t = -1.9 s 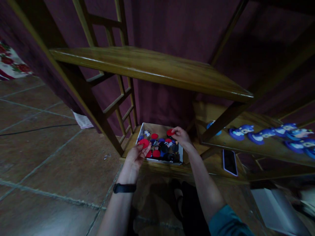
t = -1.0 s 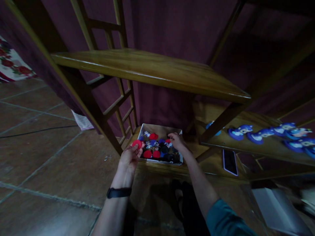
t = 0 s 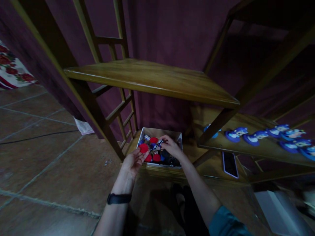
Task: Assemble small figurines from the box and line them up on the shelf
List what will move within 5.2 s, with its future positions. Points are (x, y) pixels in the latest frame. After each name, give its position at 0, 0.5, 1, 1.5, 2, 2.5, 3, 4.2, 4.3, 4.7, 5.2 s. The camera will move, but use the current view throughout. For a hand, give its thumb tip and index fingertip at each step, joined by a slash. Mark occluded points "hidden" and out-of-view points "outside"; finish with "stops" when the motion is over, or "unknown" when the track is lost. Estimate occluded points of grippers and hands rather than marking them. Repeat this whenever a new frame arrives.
small dark figurine: (159, 142) (169, 138) stops
light blue round base: hidden hidden hidden hidden hidden (165, 152) (154, 150) (146, 152) stops
small white cat figurine: hidden hidden hidden hidden hidden hidden (165, 151) (152, 146) (152, 147) (151, 148) (149, 150)
left hand: (141, 150)/(141, 148) (142, 148)/(142, 147) (143, 148)/(143, 147) (142, 148)/(142, 145) (139, 147)/(143, 143) (141, 149)/(143, 146) (154, 153)/(153, 149) (141, 148)/(147, 147) (141, 148)/(147, 147) (141, 147)/(148, 147) (139, 146)/(150, 146)
right hand: (162, 145)/(160, 140) (170, 139)/(168, 137) (172, 144)/(169, 144) (166, 152)/(163, 155) (165, 158)/(162, 154) (166, 152)/(166, 150) (157, 144)/(159, 146) (151, 150)/(149, 143) (151, 151)/(149, 144) (150, 152)/(147, 146) (150, 153)/(145, 149)

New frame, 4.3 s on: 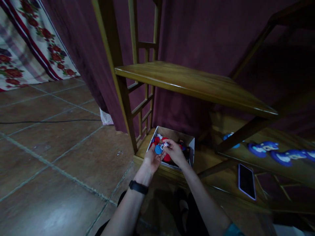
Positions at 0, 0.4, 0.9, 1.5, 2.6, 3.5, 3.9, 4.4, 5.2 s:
light blue round base: (158, 149) (159, 150) (160, 150) (160, 151) (157, 151) (159, 152) (160, 148) (160, 143) (159, 151)
small white cat figurine: (165, 145) (164, 146) (163, 148) (162, 149) (159, 146) (159, 146) (157, 144) (160, 148) (158, 147)
right hand: (164, 148)/(162, 142) (163, 150)/(161, 143) (163, 150)/(158, 146) (162, 152)/(157, 148) (159, 150)/(157, 147) (161, 150)/(159, 147) (165, 144)/(163, 142) (165, 145)/(163, 142) (162, 146)/(161, 145)

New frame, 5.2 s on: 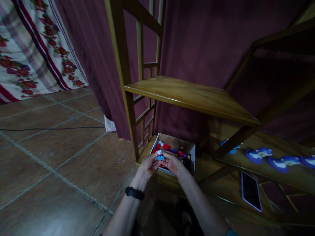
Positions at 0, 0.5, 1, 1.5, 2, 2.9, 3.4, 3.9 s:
light blue round base: (160, 158) (161, 156) (158, 157) (160, 156) (160, 147) (160, 154) stops
left hand: (158, 153)/(158, 155) (159, 152)/(158, 151) (157, 154)/(157, 152) (158, 152)/(157, 150) (162, 152)/(160, 145) (158, 152)/(158, 150) stops

